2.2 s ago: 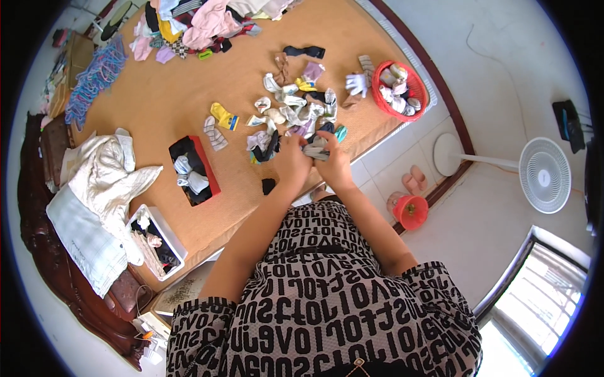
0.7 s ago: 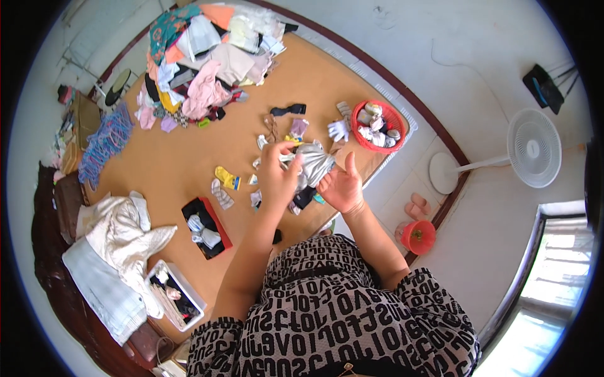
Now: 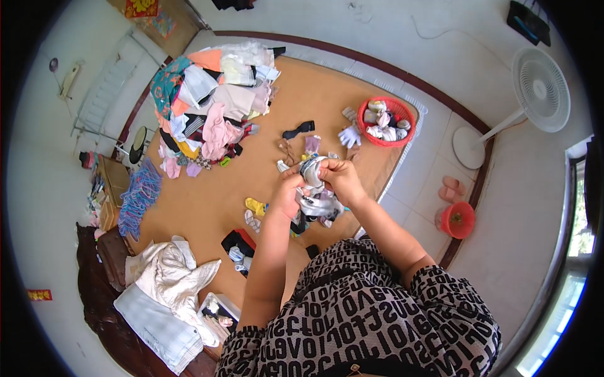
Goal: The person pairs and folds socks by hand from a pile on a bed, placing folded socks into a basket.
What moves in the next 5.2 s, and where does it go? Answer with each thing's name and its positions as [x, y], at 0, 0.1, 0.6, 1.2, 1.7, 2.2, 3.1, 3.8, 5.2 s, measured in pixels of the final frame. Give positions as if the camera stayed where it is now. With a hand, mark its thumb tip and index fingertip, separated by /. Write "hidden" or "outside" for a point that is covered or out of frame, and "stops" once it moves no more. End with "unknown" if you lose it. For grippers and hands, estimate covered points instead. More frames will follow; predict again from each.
grey and white striped sock: [312, 172] [315, 171] [304, 162] [318, 148] [310, 139] [325, 133] [321, 131] [324, 194] [322, 181]
grey and white striped sock: [317, 204] [319, 205] [307, 194] [292, 186] hidden hidden hidden [285, 163] [304, 161]
left hand: [304, 180]/[313, 169] [305, 181]/[315, 169] [307, 164]/[309, 159] [274, 152]/[280, 154] [255, 140]/[267, 144] [278, 148]/[278, 156] [263, 140]/[274, 146] [232, 150]/[243, 155] [281, 161]/[293, 155]
right hand: [316, 170]/[314, 172] [317, 169]/[315, 170] [310, 173]/[314, 169] [370, 129]/[363, 133] [370, 111]/[368, 118] [376, 89]/[371, 97] [377, 86]/[376, 93] [315, 155]/[312, 153] [316, 142]/[316, 144]

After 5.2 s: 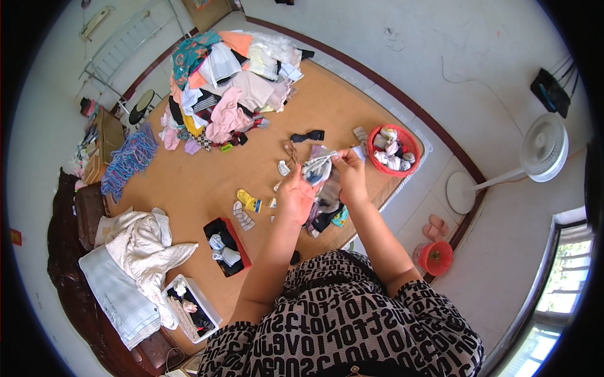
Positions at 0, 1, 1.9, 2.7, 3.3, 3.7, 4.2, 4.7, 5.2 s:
grey and white striped sock: [329, 192] [333, 202] [322, 202] [321, 238] [335, 217] [341, 202] [342, 176] [335, 165] [314, 163]
grey and white striped sock: [318, 169] [312, 179] [317, 175] [312, 199] [306, 184] [232, 170] [305, 235] [280, 226] [313, 167]
left hand: [297, 164]/[310, 160] [293, 163]/[296, 163] [311, 186]/[305, 175] [310, 175]/[316, 174] [283, 172]/[287, 177] [210, 158]/[220, 156] [324, 199]/[329, 189] [293, 182]/[294, 181] [275, 169]/[270, 169]
right hand: [333, 154]/[333, 156] [326, 168]/[322, 159] [333, 167]/[335, 157] [318, 205]/[306, 201] [323, 181]/[317, 184] [344, 164]/[347, 173] [368, 133]/[359, 141] [389, 123]/[382, 131] [353, 144]/[355, 143]

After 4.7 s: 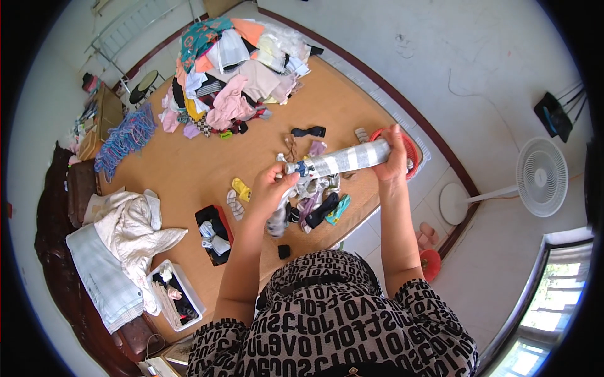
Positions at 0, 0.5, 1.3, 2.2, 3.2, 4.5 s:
grey and white striped sock: [340, 161] [319, 157] [322, 154] [324, 167] [298, 174] [310, 147]
grey and white striped sock: [278, 217] [317, 161] [319, 158] [325, 170] [297, 179] [308, 157]
left hand: [296, 174]/[297, 173] [279, 159]/[274, 158] [296, 156]/[293, 145] [306, 146]/[303, 134] [297, 138]/[298, 145] [298, 146]/[292, 130]
right hand: [397, 126]/[389, 133] [359, 142]/[361, 142] [336, 136]/[331, 130] [332, 135]/[323, 142] [318, 156]/[323, 149] [315, 152]/[316, 153]

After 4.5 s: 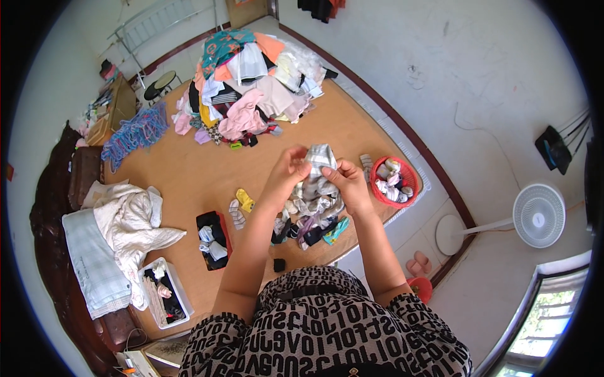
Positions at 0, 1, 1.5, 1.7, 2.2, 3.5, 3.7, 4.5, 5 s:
grey and white striped sock: [320, 165] [334, 177] [305, 155] [309, 170] [302, 168] [299, 184] [305, 186] [324, 187] [337, 183]
grey and white striped sock: [317, 174] [308, 170] [302, 157] [306, 172] [300, 171] [299, 186] [305, 188] [322, 191] [335, 186]
left hand: [310, 163]/[305, 148] [304, 154]/[308, 169] [313, 163]/[316, 156] [296, 156]/[309, 151] [274, 153]/[276, 146] [251, 160]/[253, 169] [255, 161]/[261, 172] [321, 180]/[312, 158] [330, 203]/[324, 196]
right hand: [324, 171]/[325, 172] [340, 160]/[343, 150] [340, 168]/[332, 148] [332, 169]/[344, 148] [329, 183]/[334, 180] [339, 168]/[344, 178] [342, 171]/[344, 180] [322, 177]/[325, 170] [342, 162]/[343, 165]

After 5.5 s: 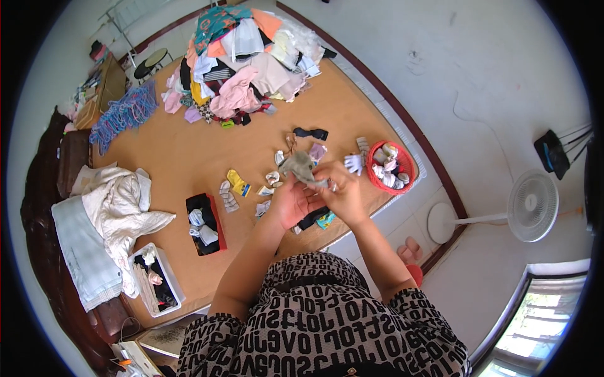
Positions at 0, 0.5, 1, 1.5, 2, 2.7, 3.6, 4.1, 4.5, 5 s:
grey and white striped sock: [300, 169] [305, 177] [345, 162] [306, 173] [317, 186] [314, 186] [326, 191] [323, 193] [331, 194] [332, 190]
grey and white striped sock: [298, 170] [305, 183] [307, 188] [306, 176] [316, 188] [313, 188] [326, 193] [323, 195] [331, 196] [332, 191]
left hand: [292, 171]/[319, 178] [296, 173]/[316, 169] [300, 182]/[311, 177] [302, 179]/[312, 179] [302, 176]/[313, 172] [297, 177]/[313, 175] [323, 193]/[330, 188] [327, 197]/[328, 187] [325, 201]/[333, 193] [332, 204]/[334, 187]
right hand: [315, 184]/[321, 176] [317, 185]/[326, 178] [354, 156]/[356, 158] [311, 204]/[308, 194] [336, 215]/[339, 185] [337, 220]/[329, 212] [336, 221]/[336, 202] [330, 221]/[337, 189] [339, 216]/[341, 205] [344, 203]/[354, 191]

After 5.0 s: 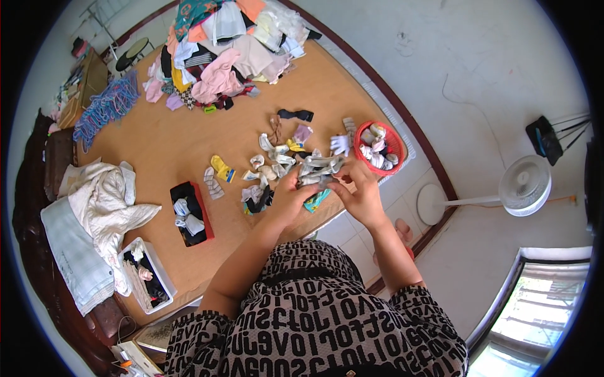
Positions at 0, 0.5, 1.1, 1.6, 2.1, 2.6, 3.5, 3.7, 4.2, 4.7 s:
grey and white striped sock: [318, 171] [323, 179] [319, 176] [318, 176] [313, 177] [324, 202] [314, 211] [317, 205] [321, 205] [391, 161]
grey and white striped sock: [318, 172] [323, 180] [319, 177] [318, 177] [313, 178] [324, 202] [314, 211] [317, 205] [321, 205] [391, 161]
left hand: [318, 186]/[320, 168] [318, 190]/[320, 170] [310, 186]/[313, 169] [308, 184]/[313, 167] [310, 184]/[309, 169] [313, 196]/[319, 202] [310, 215]/[306, 213] [313, 212]/[307, 206] [315, 206]/[311, 203] [294, 214]/[294, 216]
right hand: [332, 185]/[341, 172] [335, 185]/[333, 177] [333, 182]/[330, 162] [335, 181]/[332, 168] [322, 195]/[324, 183] [327, 209]/[329, 197] [320, 212]/[320, 203] [324, 208]/[324, 198] [321, 207]/[320, 197] [386, 163]/[394, 157]

